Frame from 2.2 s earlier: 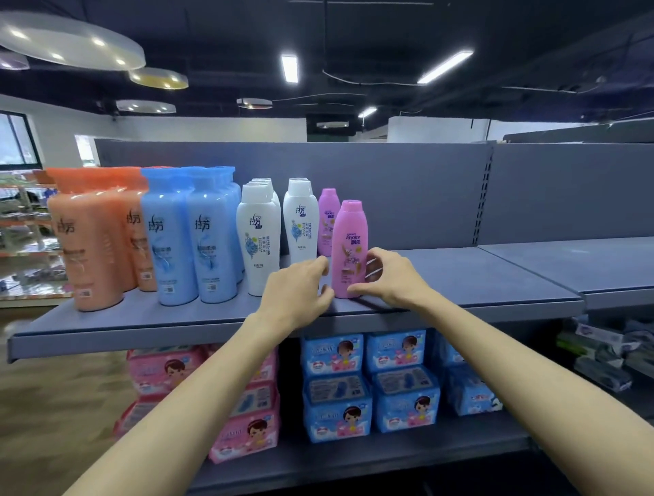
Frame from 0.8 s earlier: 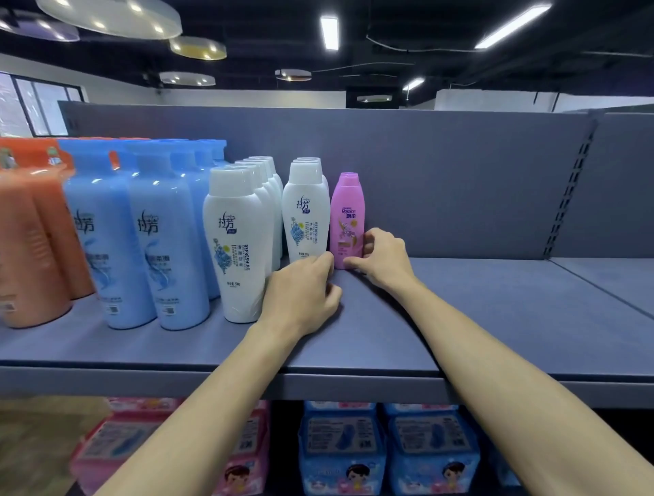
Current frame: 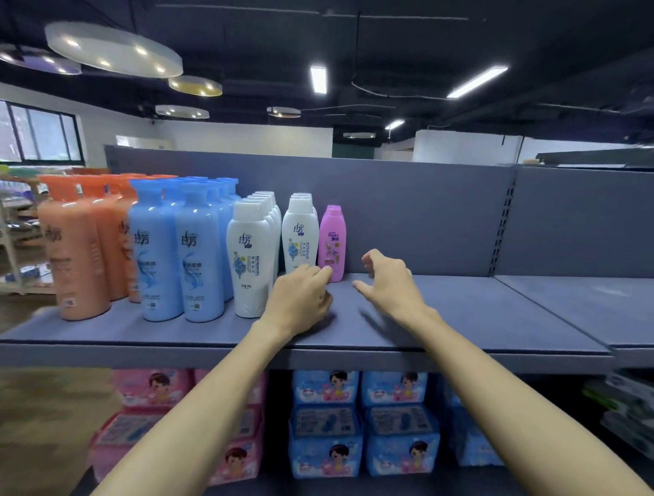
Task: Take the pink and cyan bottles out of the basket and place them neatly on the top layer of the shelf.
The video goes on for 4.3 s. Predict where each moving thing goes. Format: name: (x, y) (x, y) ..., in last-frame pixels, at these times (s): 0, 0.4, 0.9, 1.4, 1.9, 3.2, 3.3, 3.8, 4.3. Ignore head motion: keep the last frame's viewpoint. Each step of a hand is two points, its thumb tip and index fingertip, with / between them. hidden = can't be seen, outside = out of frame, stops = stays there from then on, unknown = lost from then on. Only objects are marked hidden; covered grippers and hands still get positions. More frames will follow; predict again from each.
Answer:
pink shampoo bottle: hidden hidden outside outside outside outside outside outside (343, 401)
left hand: (321, 294)/(318, 289) (316, 323)/(318, 312) outside outside outside outside outside outside/(330, 495) (320, 419)/(316, 391)
right hand: (354, 284)/(365, 265) (362, 305)/(373, 281) outside/(364, 471) outside outside outside outside outside/(357, 484) (339, 382)/(347, 348)

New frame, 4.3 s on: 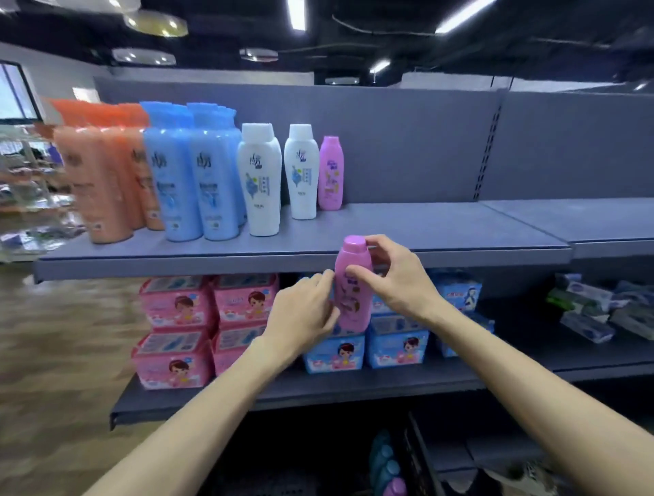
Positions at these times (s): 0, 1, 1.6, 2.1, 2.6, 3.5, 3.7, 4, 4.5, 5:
pink shampoo bottle: (354, 284) (350, 197) (350, 188) (336, 181) stops
left hand: (334, 306)/(329, 287) (329, 226)/(325, 213) (326, 214)/(318, 211) (326, 210)/(318, 209) (324, 210)/(317, 209) (311, 227)/(312, 216) (306, 230)/(309, 216) (300, 243)/(302, 234) (326, 384)/(328, 369) (353, 468)/(349, 458)
right hand: (349, 271)/(354, 246) (342, 239)/(352, 203) (344, 224)/(359, 200) (333, 213)/(345, 197) (333, 210)/(344, 198) (344, 205)/(348, 194) (329, 215)/(333, 202) (340, 255)/(339, 241) (365, 387)/(363, 367) outside/(384, 478)

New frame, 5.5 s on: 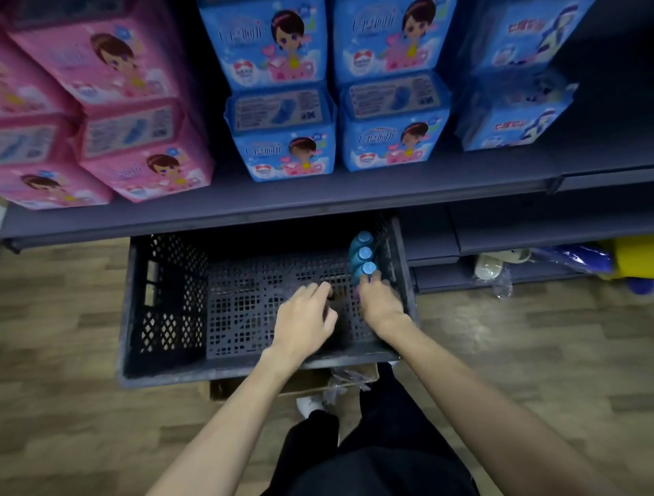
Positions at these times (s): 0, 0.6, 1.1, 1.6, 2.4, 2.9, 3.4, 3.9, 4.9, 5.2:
pink shampoo bottle: (351, 306) (351, 301) (332, 290) (285, 247) outside hidden hidden outside outside outside
left hand: (329, 311)/(325, 296) (321, 307)/(318, 296) (304, 298)/(299, 276) (279, 253)/(275, 220) (162, 16)/outside unknown
right hand: (374, 299)/(369, 273) (365, 301)/(357, 297) (336, 297)/(340, 278) (295, 245)/(305, 206) outside unknown

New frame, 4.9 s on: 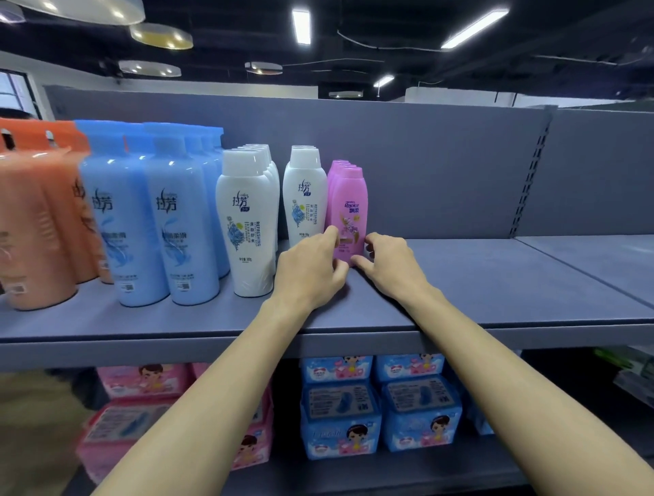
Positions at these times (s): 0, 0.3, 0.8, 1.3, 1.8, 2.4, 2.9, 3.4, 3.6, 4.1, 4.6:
pink shampoo bottle: (348, 217) (349, 217) (346, 233) stops
left hand: (338, 258)/(333, 249) (338, 256)/(332, 249) (340, 289)/(342, 274) (360, 461)/(359, 435) outside outside outside outside outside outside outside
right hand: (353, 257)/(364, 249) (352, 254)/(369, 247) (389, 270)/(395, 265) (409, 401)/(412, 386) outside outside outside outside outside outside outside

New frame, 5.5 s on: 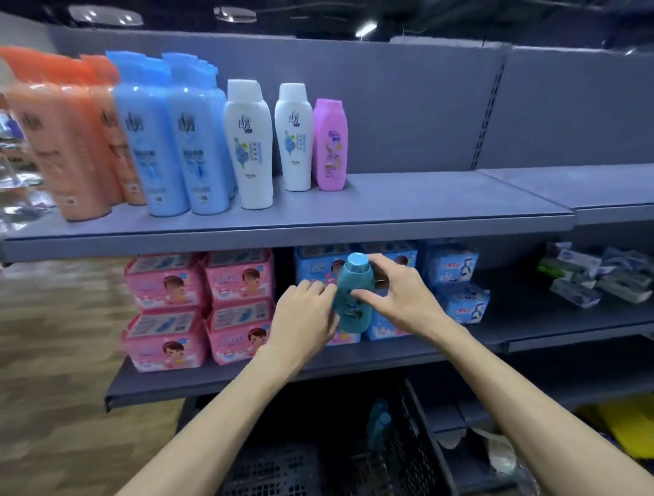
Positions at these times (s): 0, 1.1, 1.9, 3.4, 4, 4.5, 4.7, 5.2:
cyan shampoo bottle: (355, 294) (375, 167) (378, 154) (348, 140) stops
left hand: (330, 317)/(325, 303) (341, 196)/(340, 179) (349, 181)/(349, 172) (345, 176)/(343, 168) (341, 188)/(344, 172) (329, 197)/(330, 180) (321, 217)/(323, 200) (309, 323)/(316, 300)
right hand: (353, 293)/(354, 263) (365, 201)/(376, 162) (376, 185)/(386, 165) (351, 166)/(361, 153) (371, 161)/(379, 144) (388, 162)/(394, 143) (380, 172)/(383, 152) (360, 298)/(362, 280)

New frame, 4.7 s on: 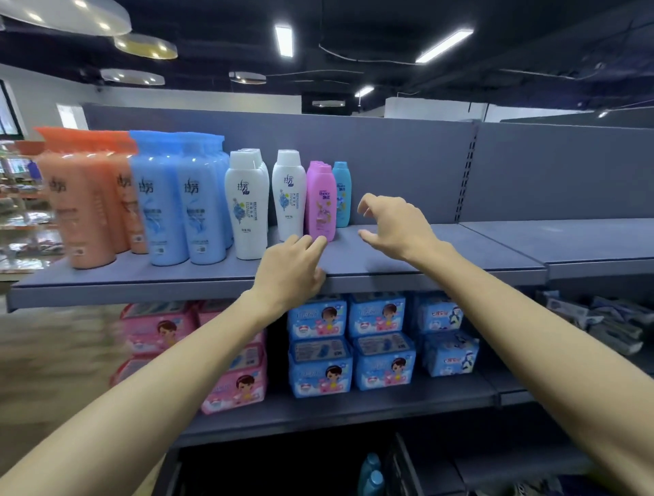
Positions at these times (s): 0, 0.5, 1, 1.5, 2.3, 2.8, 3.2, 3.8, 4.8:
cyan shampoo bottle: (373, 484) (373, 484) (373, 484) (373, 484) outside outside (348, 485) (346, 453) (360, 306)
left hand: (309, 269)/(311, 253) (295, 372)/(302, 349) (315, 442)/(318, 413) (330, 486)/(330, 463) outside/(339, 488) outside outside (325, 473)/(320, 451) (323, 333)/(323, 312)
right hand: (363, 230)/(366, 212) (345, 348)/(347, 330) (354, 419)/(356, 399) outside/(377, 485) outside/(365, 481) (354, 495)/(352, 493) (362, 491)/(356, 478) (349, 466)/(351, 445) (361, 321)/(363, 295)

